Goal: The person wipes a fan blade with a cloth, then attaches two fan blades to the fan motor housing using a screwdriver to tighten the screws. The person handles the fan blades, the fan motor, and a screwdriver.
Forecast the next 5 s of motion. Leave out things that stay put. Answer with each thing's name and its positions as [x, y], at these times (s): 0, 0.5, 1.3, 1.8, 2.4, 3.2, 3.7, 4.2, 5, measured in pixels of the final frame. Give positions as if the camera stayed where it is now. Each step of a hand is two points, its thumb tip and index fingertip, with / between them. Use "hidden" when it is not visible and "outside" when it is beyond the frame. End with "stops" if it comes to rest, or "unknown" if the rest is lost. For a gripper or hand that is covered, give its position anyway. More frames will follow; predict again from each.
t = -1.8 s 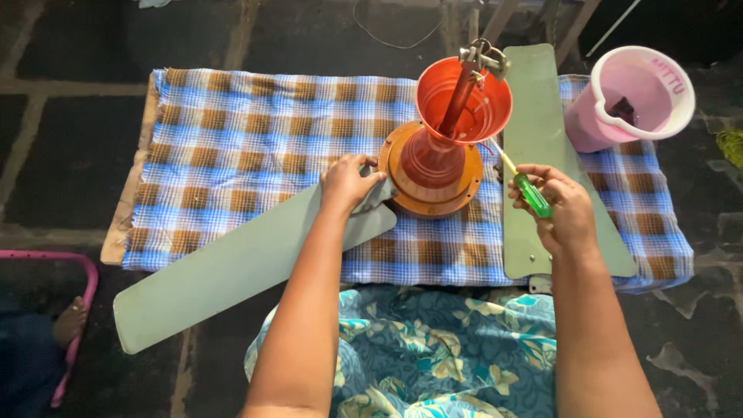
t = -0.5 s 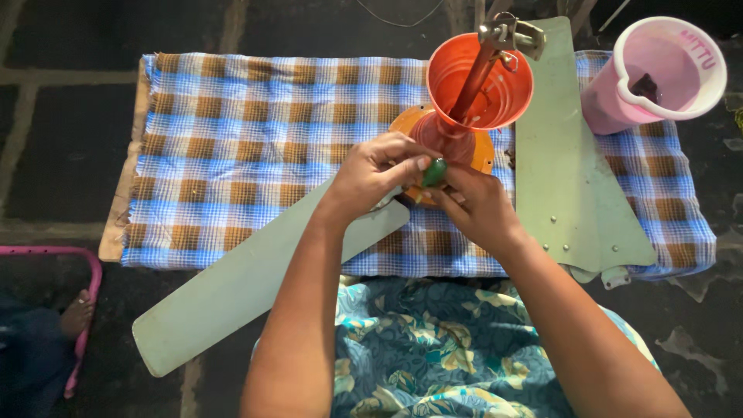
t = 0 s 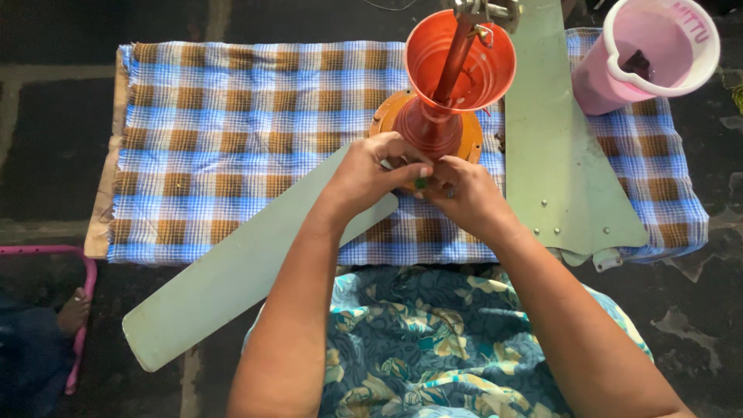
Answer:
green-handled screwdriver: [421, 183] [435, 180] [396, 134] [399, 137] [401, 137] [402, 137] [400, 139] [402, 131] [402, 132]
left hand: [426, 175]/[425, 165] [442, 169]/[440, 151] [402, 156]/[390, 138] [408, 153]/[395, 136] [409, 152]/[402, 137] [410, 154]/[403, 137] [410, 153]/[406, 132] [406, 144]/[402, 121] [406, 142]/[406, 115]
right hand: [422, 195]/[429, 181] [425, 190]/[429, 175] [395, 153]/[390, 140] [390, 159]/[391, 147] stops

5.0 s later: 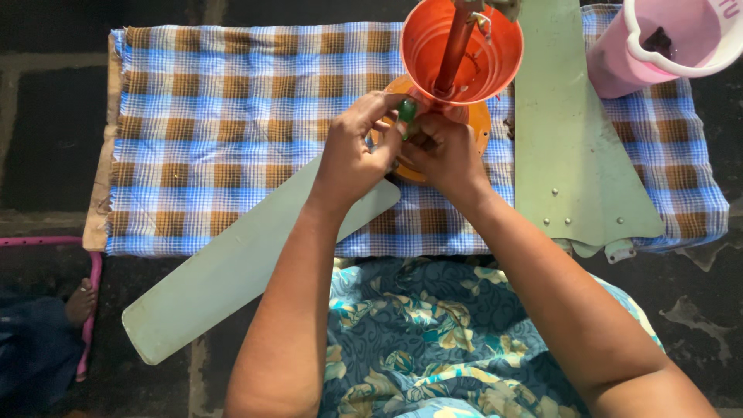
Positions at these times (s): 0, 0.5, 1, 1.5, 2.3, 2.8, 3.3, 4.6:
green-handled screwdriver: [406, 116] [398, 121] [397, 119] [395, 121] [386, 116] [378, 103] stops
left hand: [411, 128]/[411, 98] [404, 128]/[403, 94] [406, 131]/[400, 97] [410, 129]/[402, 107] [404, 129]/[397, 106] [391, 112]/[383, 77] [393, 113]/[381, 78] [395, 111]/[393, 87]
right hand: [398, 145]/[400, 135] [395, 151]/[395, 139] [393, 153]/[390, 139] [391, 148]/[394, 140] [391, 149]/[390, 138] [383, 127]/[385, 116] [382, 125]/[383, 117] [384, 131]/[381, 114]

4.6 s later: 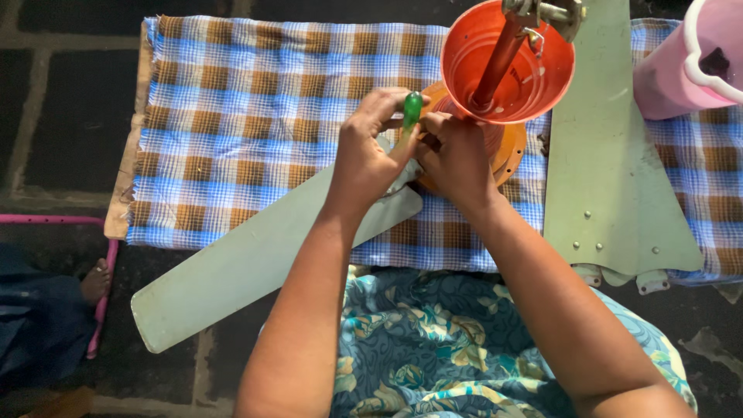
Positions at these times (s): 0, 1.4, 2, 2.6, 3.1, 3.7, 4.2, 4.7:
green-handled screwdriver: [411, 116] [412, 117] [416, 120] [419, 116] [425, 122] [419, 124] [420, 128] [424, 131]
left hand: [428, 125]/[427, 101] [425, 127]/[419, 98] [430, 122]/[420, 97] [432, 126]/[422, 104] [429, 135]/[431, 110] [433, 137]/[430, 114] [440, 144]/[433, 120] [435, 143]/[434, 120]
right hand: [411, 142]/[409, 125] [406, 142]/[409, 136] [409, 142]/[407, 129] [416, 152]/[421, 141] [418, 155]/[418, 138] [414, 158]/[416, 145] [415, 159]/[420, 150] [415, 158]/[430, 152]

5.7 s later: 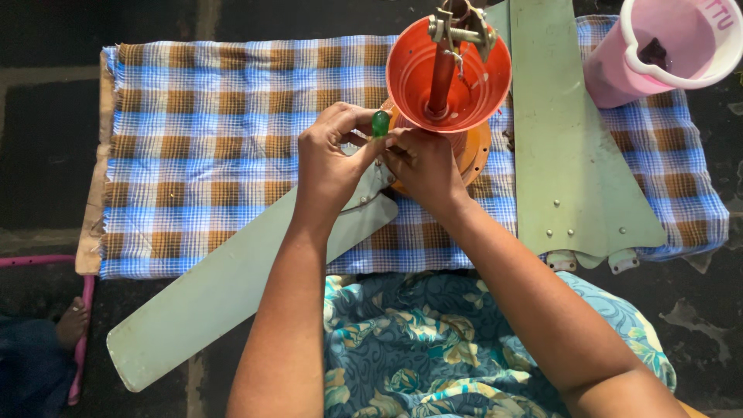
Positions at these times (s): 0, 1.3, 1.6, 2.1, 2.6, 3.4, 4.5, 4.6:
green-handled screwdriver: [380, 129] [386, 136] [382, 130] [385, 140] [389, 137] [406, 138] [411, 240] [411, 240]
pale green fan blade: [244, 273] [244, 273] [244, 273] [244, 273] [244, 273] [244, 273] [287, 247] [288, 246]
left hand: [396, 135]/[388, 118] [397, 147]/[395, 119] [395, 139]/[390, 112] [403, 153]/[399, 124] [397, 148]/[395, 121] [412, 152]/[402, 118] [467, 208]/[408, 129] [466, 207]/[406, 132]
right hand: [383, 152]/[383, 142] [383, 153]/[384, 131] [381, 159]/[381, 145] [382, 161]/[380, 145] [382, 159]/[378, 141] [387, 155]/[383, 140] [561, 163]/[591, 138] [567, 159]/[584, 142]

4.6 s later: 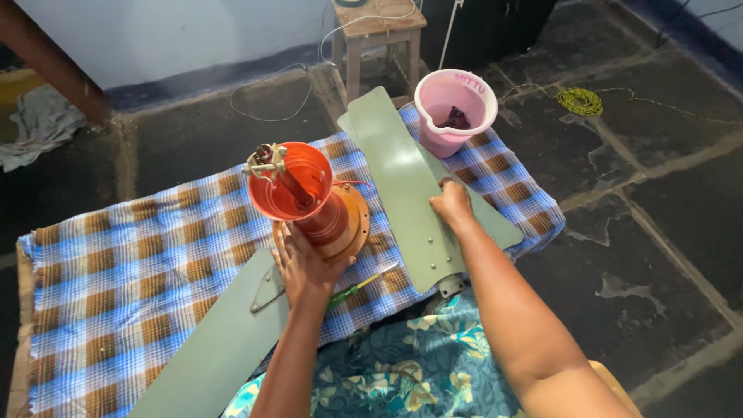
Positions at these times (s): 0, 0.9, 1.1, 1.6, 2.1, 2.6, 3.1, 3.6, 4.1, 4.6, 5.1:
pale green fan blade: [212, 353] [135, 321] [133, 316] stops
pale green fan blade: [404, 189] [555, 205] [555, 217] [543, 257] [522, 296] [530, 303] [523, 290] [510, 292] [503, 309] [511, 301] [528, 289]
left hand: [355, 261]/[285, 220] [325, 277]/[279, 221] [337, 261]/[319, 259] [375, 262]/[383, 261] [368, 256]/[379, 261] [368, 262]/[377, 266] [368, 263]/[378, 269] [369, 261]/[379, 266] [371, 261]/[382, 263] [369, 259]/[379, 261] [367, 255]/[376, 254]
right hand: [432, 198]/[440, 183] [512, 184]/[493, 200] [503, 189]/[487, 202] [437, 218]/[427, 227] [376, 382]/[369, 377] [406, 206]/[407, 197] [386, 205]/[388, 199] [457, 230]/[447, 224] [456, 333]/[456, 260] [448, 329]/[453, 251] [448, 256]/[465, 232]

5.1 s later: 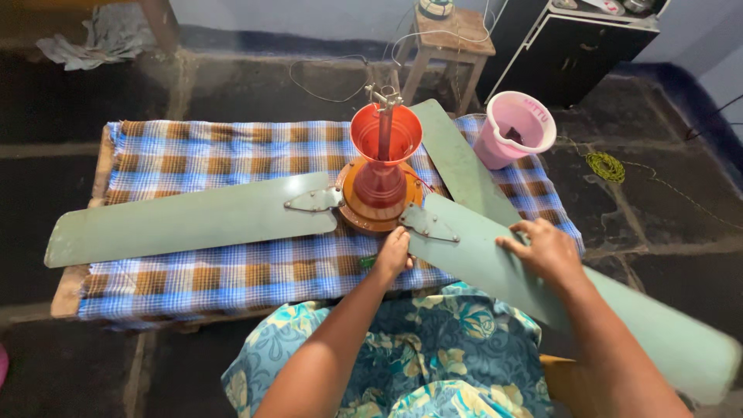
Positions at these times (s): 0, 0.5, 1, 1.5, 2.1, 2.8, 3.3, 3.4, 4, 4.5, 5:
pale green fan blade: [195, 221] [195, 221] [195, 221] [195, 221] [197, 223] [208, 177] stops
pale green fan blade: [557, 290] [518, 316] [492, 330] [482, 329] [472, 324] [483, 327] [475, 338] [476, 339] [472, 337] [469, 334] [463, 334]
left hand: [408, 232]/[415, 234] [409, 233]/[412, 248] [400, 240]/[398, 242] [398, 249]/[398, 250] [378, 228]/[369, 233] [364, 222]/[360, 225] [402, 267]/[403, 264] [401, 268]/[403, 267] [401, 265]/[402, 261] [400, 263]/[399, 259] [397, 263]/[395, 259]
right hand: [496, 242]/[512, 228] [495, 267]/[507, 266] [489, 281]/[499, 287] [485, 279]/[488, 284] [466, 265]/[465, 268] [473, 269]/[470, 274] [459, 271]/[460, 276] [462, 274]/[466, 274] [442, 226]/[432, 221] [424, 211]/[420, 206] [422, 214]/[422, 209]

